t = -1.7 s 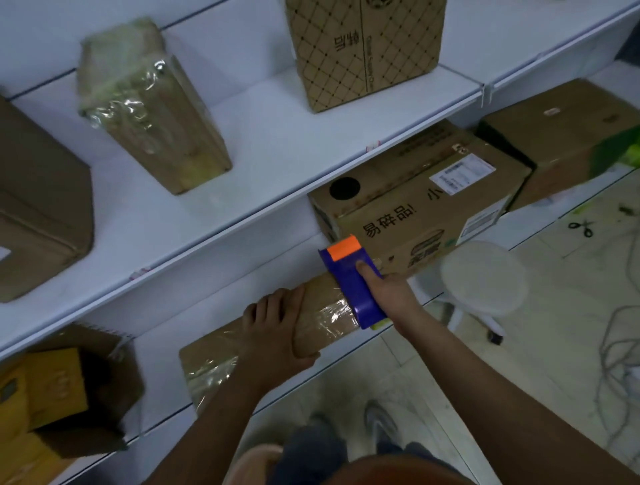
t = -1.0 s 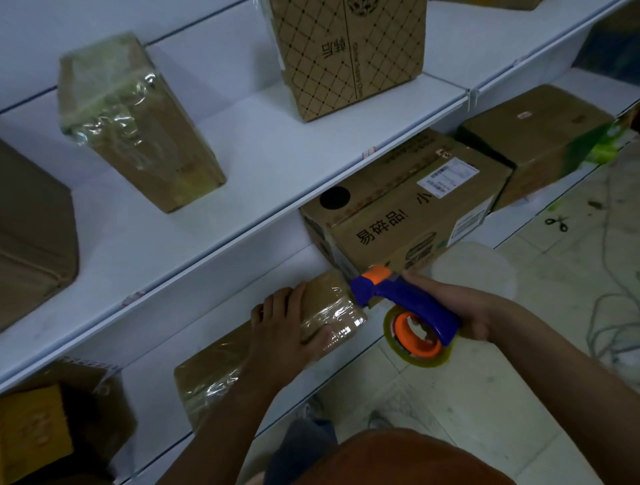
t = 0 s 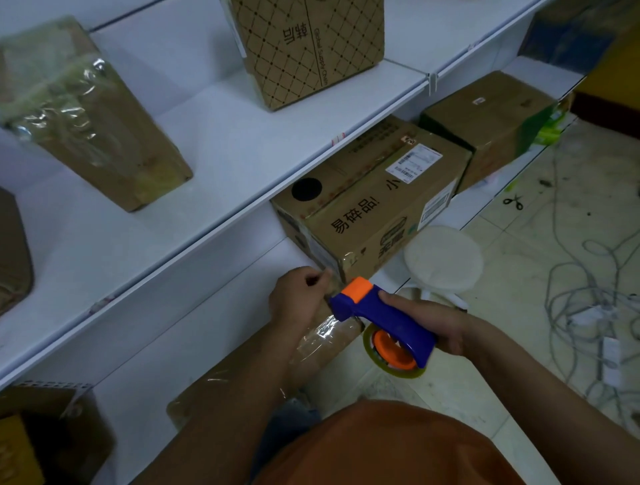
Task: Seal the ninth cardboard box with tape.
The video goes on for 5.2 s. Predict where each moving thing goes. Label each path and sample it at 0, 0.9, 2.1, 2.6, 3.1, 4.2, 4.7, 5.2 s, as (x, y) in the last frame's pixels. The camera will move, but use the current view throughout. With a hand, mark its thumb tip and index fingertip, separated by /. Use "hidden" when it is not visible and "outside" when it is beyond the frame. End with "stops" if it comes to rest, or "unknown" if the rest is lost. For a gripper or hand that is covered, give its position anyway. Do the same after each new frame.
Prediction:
blue and orange tape dispenser: (386, 320) (424, 334) (380, 310) (362, 317) (368, 322) (322, 315) (301, 351) outside
flat brown cardboard box with cable picture: (268, 362) (260, 348) (270, 339) (263, 358) (251, 356) (230, 336) (269, 305) (273, 301)
left hand: (327, 269)/(324, 289) (301, 255)/(299, 264) (329, 265)/(318, 275) (330, 278)/(331, 265) (296, 292)/(299, 277) (144, 386)/(141, 416) (218, 354)/(231, 357) outside
right hand: (381, 297)/(378, 319) (411, 313)/(418, 336) (362, 287)/(375, 309) (351, 297)/(376, 317) (359, 300)/(383, 325) (316, 296)/(331, 324) (296, 342)/(324, 363) outside

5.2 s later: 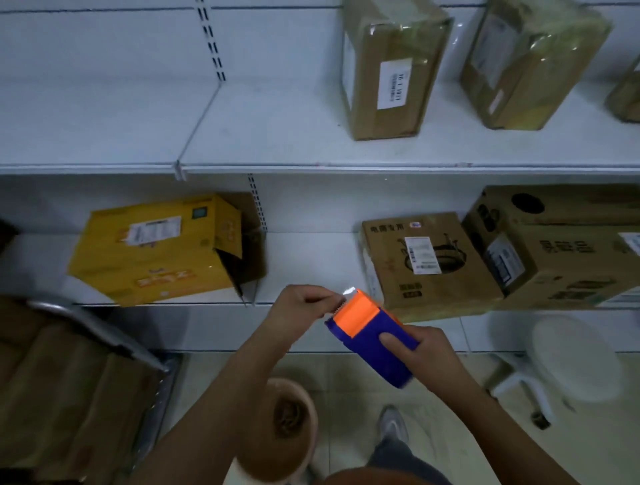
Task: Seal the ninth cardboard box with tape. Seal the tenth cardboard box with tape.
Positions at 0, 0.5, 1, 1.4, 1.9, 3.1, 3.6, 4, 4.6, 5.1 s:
blue and orange tape dispenser: (372, 337) (334, 386) (329, 366) (333, 374) (314, 360) (308, 323) (359, 308) (400, 318) (340, 301) (339, 306)
yellow printed cardboard box: (162, 250) (162, 250) (162, 250) (162, 250) (162, 250) (174, 248) (242, 263) (301, 268) (273, 271) (283, 275)
left hand: (338, 298)/(345, 301) (240, 310)/(243, 312) (277, 336)/(270, 311) (312, 382)/(298, 378) (311, 441)/(297, 362) (217, 275)/(220, 284) (166, 303)/(183, 293) (201, 316)/(224, 301) (201, 299)/(199, 306) (223, 270)/(211, 268)
right hand: (378, 335)/(384, 348) (336, 371)/(354, 394) (332, 345)/(353, 381) (338, 344)/(353, 390) (314, 344)/(317, 372) (306, 311)/(316, 340) (358, 294)/(358, 320) (400, 304)/(397, 325) (336, 288)/(344, 314) (337, 297)/(345, 319)

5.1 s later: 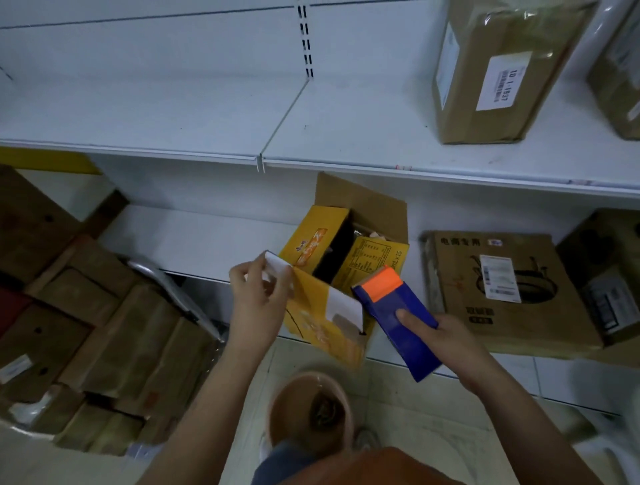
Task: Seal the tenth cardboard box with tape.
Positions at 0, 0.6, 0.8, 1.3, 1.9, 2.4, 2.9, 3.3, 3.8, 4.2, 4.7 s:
blue and orange tape dispenser: (398, 320) (412, 299) (409, 297) (414, 300) (504, 281) (437, 249) (444, 271) (347, 268) (393, 260) (426, 255) (453, 257)
yellow printed cardboard box: (340, 275) (335, 275) (333, 274) (340, 277) (341, 283) (314, 298) (332, 321) (355, 317) (352, 309) (348, 308) (366, 319)
left hand: (287, 264)/(276, 259) (315, 295)/(327, 300) (350, 322)/(342, 279) (367, 310)/(347, 305) (389, 345)/(415, 342) (350, 345)/(340, 297) (300, 354)/(325, 347) (318, 357)/(334, 354) (292, 347)/(310, 344) (301, 314)/(291, 281) (303, 319)/(326, 289)
right hand: (397, 310)/(403, 335) (408, 285)/(408, 310) (407, 284)/(409, 308) (416, 288)/(413, 308) (507, 262)/(501, 294) (435, 236)/(443, 268) (440, 260)/(447, 293) (335, 269)/(385, 284) (384, 254)/(415, 275) (421, 251)/(449, 278) (450, 245)/(451, 271)

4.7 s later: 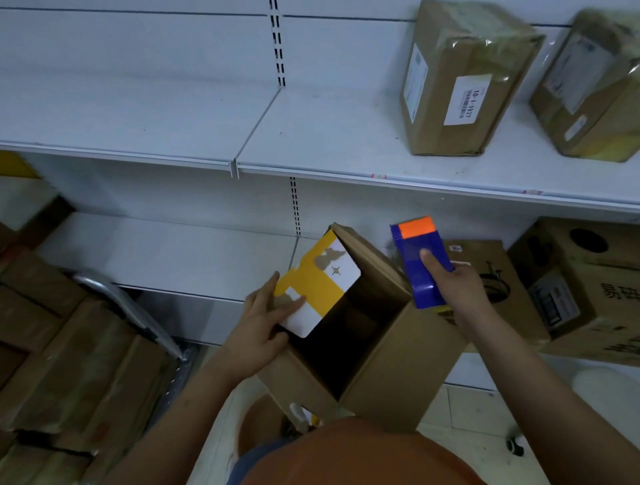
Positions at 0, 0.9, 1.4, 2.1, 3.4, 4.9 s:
blue and orange tape dispenser: (424, 262) (416, 271) (437, 301) (468, 298) (448, 313) (470, 303)
yellow printed cardboard box: (348, 325) (337, 285) (347, 285) (367, 274) (368, 304) (388, 285)
left hand: (280, 329)/(303, 298) (293, 302)/(301, 275) (326, 278)/(329, 214) (337, 216)/(290, 201) (296, 320)/(326, 253) (359, 295)/(334, 254)
right hand: (422, 250)/(422, 276) (415, 271)/(414, 291) (437, 299)/(436, 322) (468, 294)/(467, 314) (442, 297)/(448, 315) (479, 292)/(459, 297)

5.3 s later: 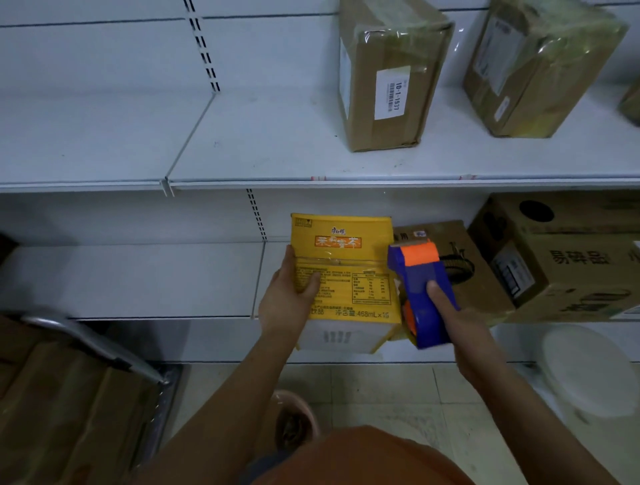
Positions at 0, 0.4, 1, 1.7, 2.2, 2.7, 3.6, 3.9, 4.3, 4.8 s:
blue and orange tape dispenser: (424, 292) (350, 271) (340, 279) (341, 277) (338, 276) (342, 266) (471, 269) (468, 278) (458, 280) (462, 280)
yellow printed cardboard box: (344, 280) (342, 290) (339, 296) (340, 292) (340, 290) (338, 279) (337, 280) (338, 276) (344, 276) (341, 282)
left hand: (317, 271)/(290, 240) (295, 278)/(282, 260) (314, 275)/(300, 252) (278, 282)/(277, 283) (269, 261)/(272, 261) (294, 246)/(300, 253) (292, 257)/(302, 273) (294, 253)/(303, 270) (305, 258)/(295, 233) (346, 267)/(312, 241)
right hand: (421, 281)/(416, 301) (340, 249)/(357, 266) (317, 264)/(350, 271) (321, 264)/(349, 265) (315, 264)/(350, 263) (319, 262)/(354, 258) (464, 266)/(476, 276) (478, 283)/(476, 288) (454, 288)/(457, 289) (434, 282)/(448, 277)

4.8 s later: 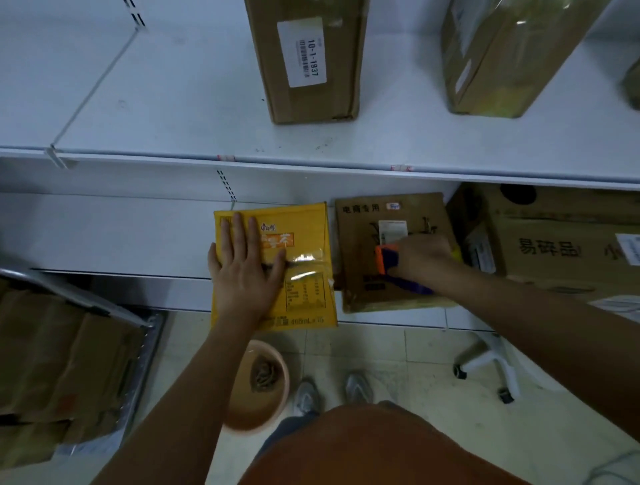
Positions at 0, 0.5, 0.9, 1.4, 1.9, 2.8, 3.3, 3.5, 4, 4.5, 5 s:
blue and orange tape dispenser: (410, 268) (386, 258) (401, 268) (372, 277) (350, 301) (364, 357) (350, 350) (347, 347) (346, 329) (345, 341) (323, 362)
yellow printed cardboard box: (274, 266) (277, 263) (276, 268) (267, 272) (258, 314) (258, 314) (263, 303) (263, 303) (260, 293) (263, 256) (266, 256)
left hand: (281, 250)/(248, 219) (315, 238)/(285, 210) (340, 261)/(308, 218) (310, 226)/(321, 225) (334, 251)/(341, 258) (345, 217)/(342, 220) (331, 235)/(328, 240) (330, 243)/(314, 235) (350, 246)/(346, 256) (338, 202)/(330, 217) (337, 193)/(339, 185)
right hand: (381, 269)/(397, 264) (379, 252)/(404, 277) (396, 261)/(408, 288) (367, 277)/(367, 289) (338, 321)/(348, 316) (365, 344)/(357, 368) (352, 331)/(342, 356) (351, 325)/(342, 350) (345, 312)/(341, 336) (344, 326)/(336, 354) (320, 343)/(316, 367)

